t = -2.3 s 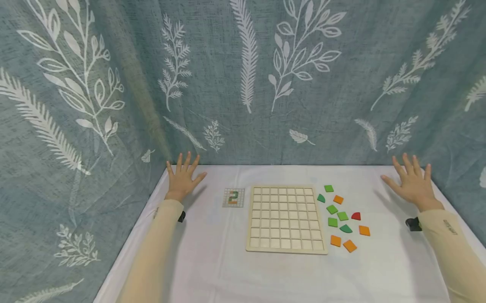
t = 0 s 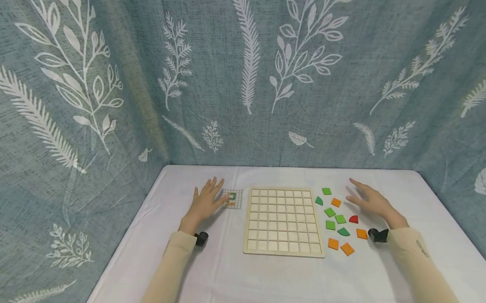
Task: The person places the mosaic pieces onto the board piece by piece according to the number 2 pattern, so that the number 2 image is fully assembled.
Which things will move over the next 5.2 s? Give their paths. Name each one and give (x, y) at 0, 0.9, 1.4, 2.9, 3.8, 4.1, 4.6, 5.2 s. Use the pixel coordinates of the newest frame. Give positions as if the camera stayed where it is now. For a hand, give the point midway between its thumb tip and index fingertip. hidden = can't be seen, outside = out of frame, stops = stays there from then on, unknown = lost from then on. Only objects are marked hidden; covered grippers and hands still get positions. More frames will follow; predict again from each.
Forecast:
orange square tile: (336, 203) (336, 203) (336, 203) (332, 196) (312, 192) (306, 192) (298, 193) (286, 195)
right hand: (335, 187) (327, 199) (327, 200) (324, 195) (305, 191) (298, 192) (290, 192) (278, 195)

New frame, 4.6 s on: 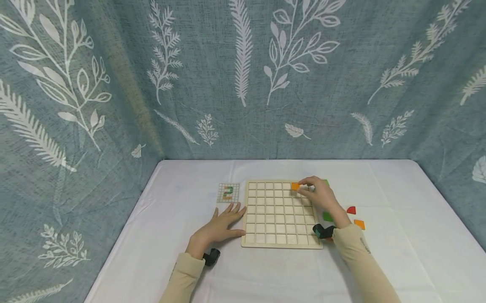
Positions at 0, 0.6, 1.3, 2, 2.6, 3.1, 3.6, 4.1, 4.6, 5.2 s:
orange square tile: (295, 186) (283, 189) (273, 192) (269, 193) stops
right hand: (287, 186) (275, 188) (264, 191) (261, 191) (261, 191) (262, 190) (267, 188) (278, 183) (289, 181) (303, 180)

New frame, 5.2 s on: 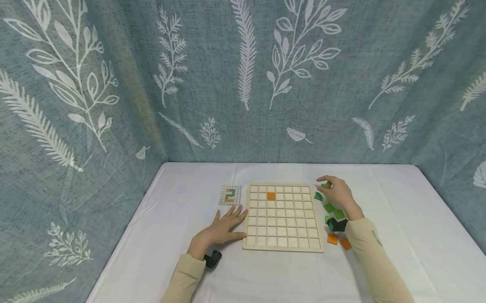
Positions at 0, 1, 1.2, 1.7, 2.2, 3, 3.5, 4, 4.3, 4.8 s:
light green square tile: (325, 186) (325, 186) (325, 186) (326, 186) (323, 186) (312, 187) (303, 189) (295, 190) (291, 190) (285, 194)
right hand: (305, 183) (317, 185) (317, 185) (317, 185) (315, 185) (303, 186) (294, 188) (286, 189) (282, 190) (275, 192)

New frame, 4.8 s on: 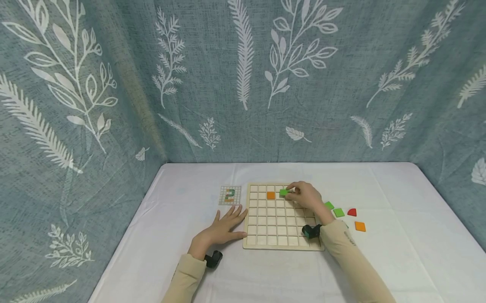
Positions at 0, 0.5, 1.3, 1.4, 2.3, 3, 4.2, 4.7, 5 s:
right hand: (274, 191) (271, 193) (271, 194) (272, 194) (283, 191) (296, 190) (306, 193) (305, 191) (302, 190)

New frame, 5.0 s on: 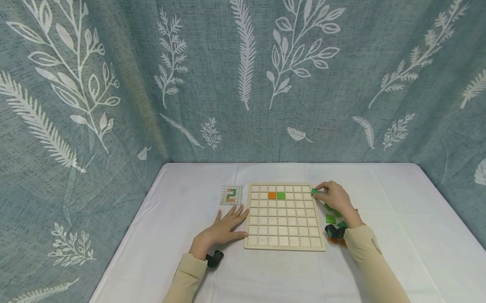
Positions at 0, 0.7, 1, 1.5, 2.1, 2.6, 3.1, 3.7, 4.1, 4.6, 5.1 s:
dark green quarter-circle tile: (315, 192) (306, 192) (303, 193) (298, 194) (292, 194) stops
right hand: (303, 191) (294, 191) (291, 192) (286, 193) (279, 194) (277, 195) (278, 195) (283, 194) (289, 195) (296, 196) (303, 197)

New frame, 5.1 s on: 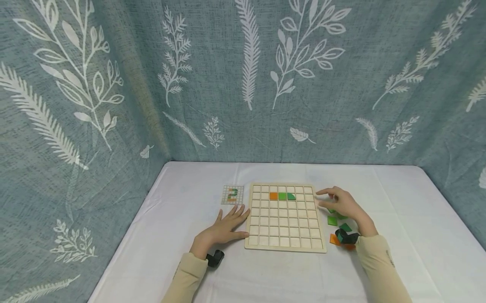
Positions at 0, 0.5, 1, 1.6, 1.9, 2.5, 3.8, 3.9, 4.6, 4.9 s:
light green square tile: (332, 207) (332, 207) (332, 207) (332, 207) (331, 207) (329, 206) (311, 203) (310, 202) (302, 201) (298, 204)
right hand: (305, 198) (312, 200) (317, 203) (318, 206) (318, 206) (317, 204) (299, 201) (298, 201) (290, 201) (286, 202)

